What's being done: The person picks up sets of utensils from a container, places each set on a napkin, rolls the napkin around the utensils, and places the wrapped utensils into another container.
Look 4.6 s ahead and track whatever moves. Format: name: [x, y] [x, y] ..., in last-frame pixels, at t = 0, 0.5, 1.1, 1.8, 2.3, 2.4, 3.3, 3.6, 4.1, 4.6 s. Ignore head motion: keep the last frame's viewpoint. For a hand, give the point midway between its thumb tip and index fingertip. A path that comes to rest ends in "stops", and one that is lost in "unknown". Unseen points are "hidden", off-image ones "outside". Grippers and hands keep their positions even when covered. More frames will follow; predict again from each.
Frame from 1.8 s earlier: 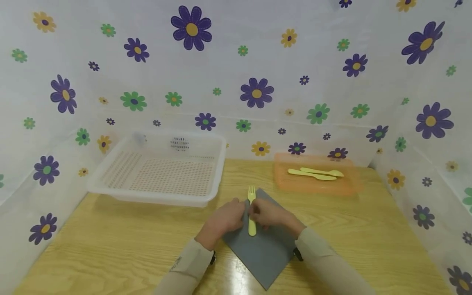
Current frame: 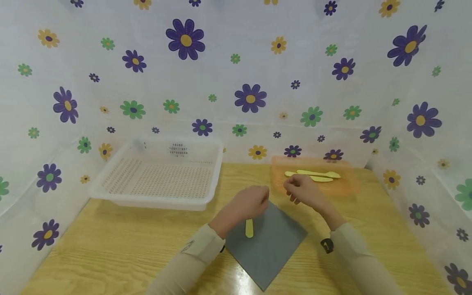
yellow plastic knife: [311, 177] [311, 177] [311, 177] [311, 177] [304, 174] stops
left hand: [256, 197] [263, 186] [262, 177] stops
right hand: [274, 184] [292, 174] [294, 171] [298, 171] [295, 173] [294, 174] [293, 177] [292, 179] stops

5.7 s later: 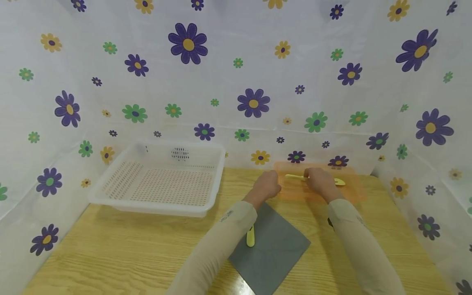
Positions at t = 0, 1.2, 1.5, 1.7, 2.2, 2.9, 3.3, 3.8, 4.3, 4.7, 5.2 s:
yellow plastic knife: [302, 177] [316, 159] [310, 159] [306, 161] [283, 175] [266, 201] [262, 207] [264, 207] [264, 207] [260, 211] [258, 215]
left hand: [266, 183] [252, 186] [247, 192] [244, 196] [235, 206] [230, 217] [230, 220] stops
right hand: [294, 176] [298, 161] [294, 162] [291, 164] [269, 178] [253, 201] [252, 205] [254, 205] [252, 207] [251, 211] [250, 212]

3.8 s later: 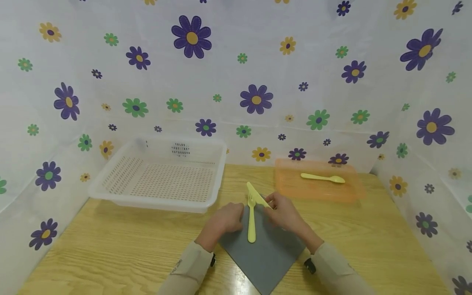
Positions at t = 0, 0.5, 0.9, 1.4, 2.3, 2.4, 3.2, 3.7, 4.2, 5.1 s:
yellow plastic knife: [265, 204] [265, 204] [261, 208] [260, 212] [259, 215] [259, 216] stops
right hand: [255, 202] [253, 204] [252, 207] [251, 208] [250, 211] [250, 211] [250, 206] stops

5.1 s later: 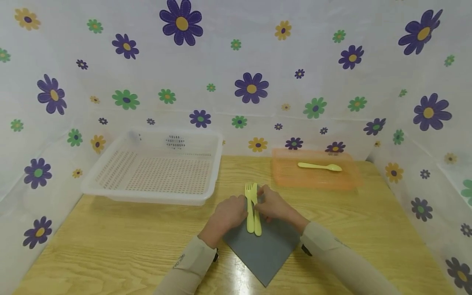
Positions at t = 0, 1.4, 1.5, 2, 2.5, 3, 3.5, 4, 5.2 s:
left hand: [236, 206] [235, 204] [236, 203] [247, 192] [261, 182] [265, 180] [264, 181] [265, 182] [270, 175]
right hand: [248, 197] [249, 198] [250, 198] [257, 190] [270, 181] [283, 173] [295, 166] [301, 164] [301, 164]

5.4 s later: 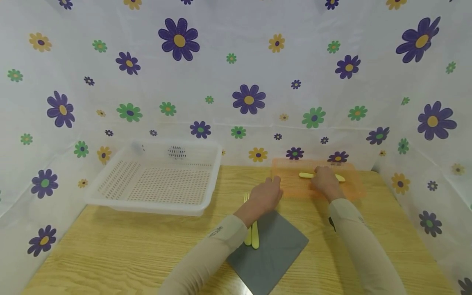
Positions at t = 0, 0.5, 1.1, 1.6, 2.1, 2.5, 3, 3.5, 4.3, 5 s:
yellow plastic spoon: [319, 176] [318, 177] [317, 180] [317, 178] [317, 177] [316, 171] [309, 169] [306, 162] [300, 162] [294, 167]
left hand: [270, 185] [268, 184] [268, 185] [268, 185] [268, 185] [267, 184] [260, 184] [257, 188] [253, 189] [246, 190]
right hand: [303, 174] [301, 179] [301, 179] [300, 179] [301, 176] [298, 167] [291, 166] [292, 169] [287, 162] [280, 162]

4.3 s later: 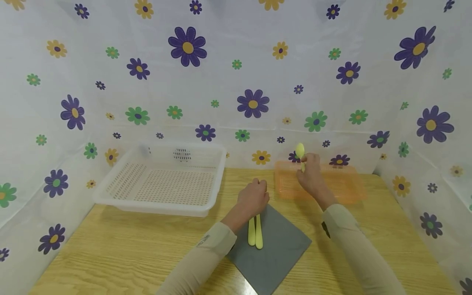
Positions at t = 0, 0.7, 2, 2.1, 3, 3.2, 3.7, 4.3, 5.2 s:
yellow plastic spoon: [302, 164] [297, 169] [269, 197] [268, 199] [265, 212] [265, 215] stops
left hand: [257, 190] [250, 191] [239, 204] [238, 204] [236, 214] [236, 214] [237, 214] [238, 215] [234, 231]
right hand: [289, 165] [283, 164] [258, 193] [256, 197] [254, 210] [254, 211] [254, 214] [254, 217] [263, 232]

